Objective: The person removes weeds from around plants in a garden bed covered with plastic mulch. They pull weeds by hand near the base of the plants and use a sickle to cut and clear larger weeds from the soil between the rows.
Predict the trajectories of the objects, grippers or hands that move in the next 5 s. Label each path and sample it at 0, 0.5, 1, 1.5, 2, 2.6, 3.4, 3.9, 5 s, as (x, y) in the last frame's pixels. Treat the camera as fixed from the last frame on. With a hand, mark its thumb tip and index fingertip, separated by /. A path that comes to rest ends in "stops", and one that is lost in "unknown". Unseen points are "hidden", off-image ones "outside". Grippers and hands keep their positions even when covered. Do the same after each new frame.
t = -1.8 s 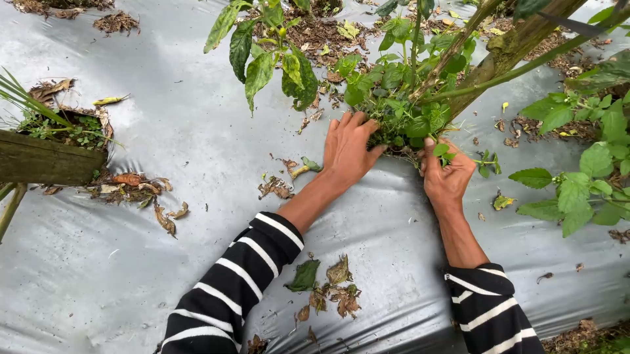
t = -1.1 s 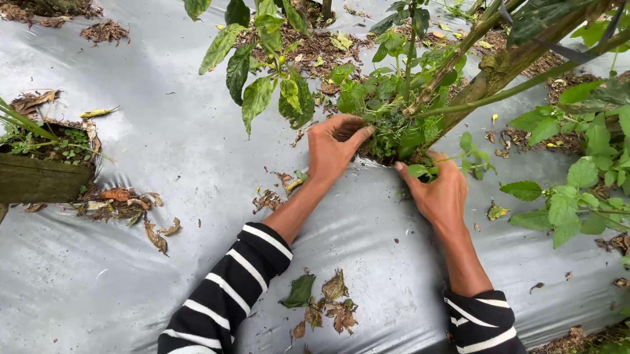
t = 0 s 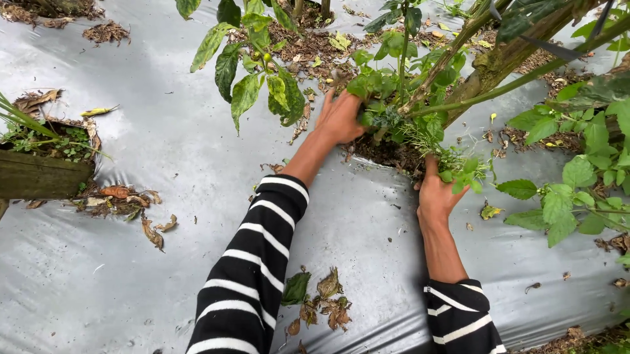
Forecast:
bunch of leafy green weeds: (394, 103) (411, 112) (393, 76) (356, 82) (356, 85) (376, 104) (372, 99) (373, 100) (401, 156)
left hand: (364, 129)/(367, 97) (381, 131)/(383, 117) (388, 99)/(389, 89) (363, 110)/(354, 89) (364, 109)/(357, 96) (356, 142)/(349, 99) (361, 142)/(347, 102) (363, 138)/(351, 100) (388, 219)/(387, 194)
right hand: (433, 153)/(426, 180) (434, 152)/(430, 167) (430, 159)/(440, 164) (435, 154)/(439, 163) (410, 151)/(416, 145) (392, 159)/(386, 149) (402, 148)/(396, 137) (403, 152)/(403, 149) (400, 206)/(403, 183)

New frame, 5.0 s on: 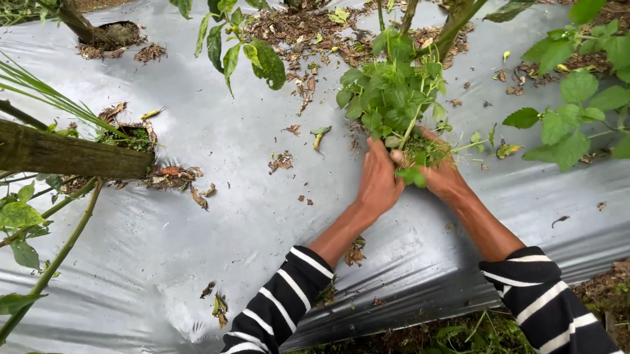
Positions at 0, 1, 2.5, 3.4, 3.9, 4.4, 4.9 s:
bunch of leafy green weeds: (396, 108) outside outside outside hidden hidden hidden
left hand: (395, 172)/(390, 148) outside outside outside outside outside outside
right hand: (391, 151)/(396, 131) outside outside outside outside outside unknown

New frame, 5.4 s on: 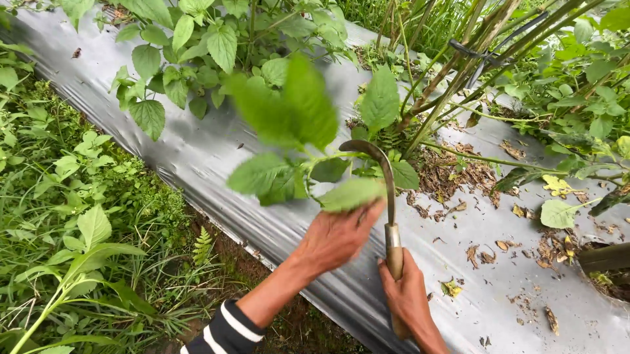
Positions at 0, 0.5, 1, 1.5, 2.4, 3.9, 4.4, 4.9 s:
sickle with wooden handle: (392, 216) (441, 243) (402, 222) (409, 236) (495, 225) (457, 202) stops
broad-leaved weed stalk: (310, 157) (326, 206) (339, 211) (282, 272) (291, 253) stops
clump of small weeds and fern: (392, 138) (392, 138) (392, 138) (392, 138) (392, 138) (373, 127) stops
left hand: (355, 225)/(378, 198) (333, 208)/(340, 201) (340, 213)/(347, 207) (279, 276)/(283, 272) (378, 254)/(375, 243) (391, 164)/(381, 154) (391, 146)/(376, 157) (385, 149)/(377, 154)
right hand: (380, 262)/(387, 269) (414, 270)/(407, 288) (394, 242)/(382, 262) (401, 262)/(389, 281) (476, 237)/(469, 247) (432, 168)/(429, 181) (425, 162)/(423, 179) (426, 164)/(422, 180)

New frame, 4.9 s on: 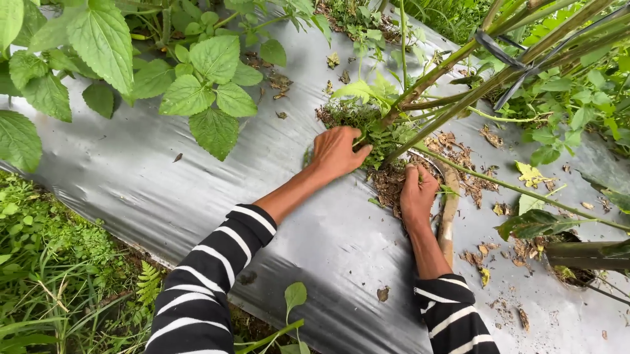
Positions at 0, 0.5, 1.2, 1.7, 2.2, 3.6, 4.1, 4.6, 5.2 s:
clump of small weeds and fern: (356, 120) (358, 127) (355, 126) (356, 127) (355, 128) (351, 139) (350, 129) (353, 125) (360, 129)
left hand: (365, 149)/(356, 154) (382, 155)/(374, 144) (382, 152)/(377, 144) (379, 155)/(374, 156) (381, 151)/(374, 158) (311, 149)/(309, 129) (349, 159)/(354, 152) (334, 127)/(344, 116) (352, 155)/(361, 133)

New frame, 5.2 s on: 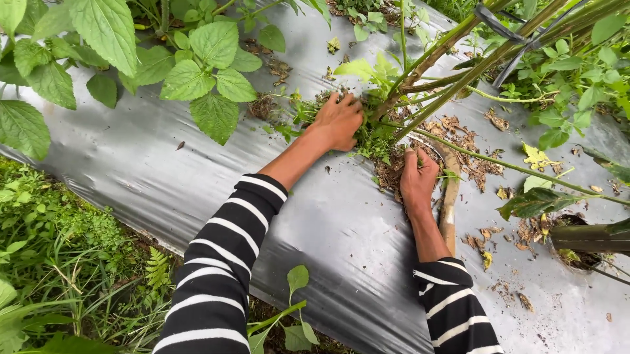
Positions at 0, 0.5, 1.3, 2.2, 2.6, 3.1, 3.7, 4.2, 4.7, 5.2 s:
clump of small weeds and fern: (359, 113) (366, 125) (373, 130) (368, 133) (357, 113) (371, 93) (379, 86) (364, 86) (370, 81) (370, 80)
left hand: (352, 139)/(360, 116) (353, 129)/(342, 135) (368, 148)/(358, 145) (355, 144)/(349, 144) (350, 122)/(346, 111) (368, 106)/(366, 97) (379, 97)/(372, 95) (373, 100)/(358, 100) (372, 97)/(363, 99) (369, 103)/(365, 99)

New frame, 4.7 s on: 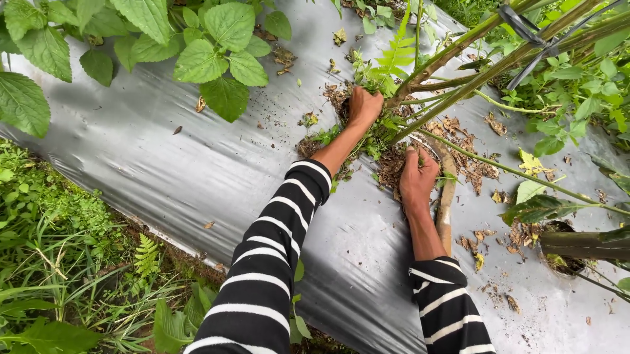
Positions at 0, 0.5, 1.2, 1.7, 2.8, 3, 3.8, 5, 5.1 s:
clump of small weeds and fern: (377, 79) (377, 77) (319, 83) (392, 114) (398, 126) (393, 129) (383, 125) (350, 107) (346, 105)
left hand: (378, 95)/(369, 96) (376, 100)/(371, 97) (329, 98)/(316, 96) (367, 149)/(371, 133) (376, 140)/(375, 145) (376, 145)/(370, 148) (362, 139)/(354, 138) (356, 122)/(341, 114) (357, 118)/(337, 110)

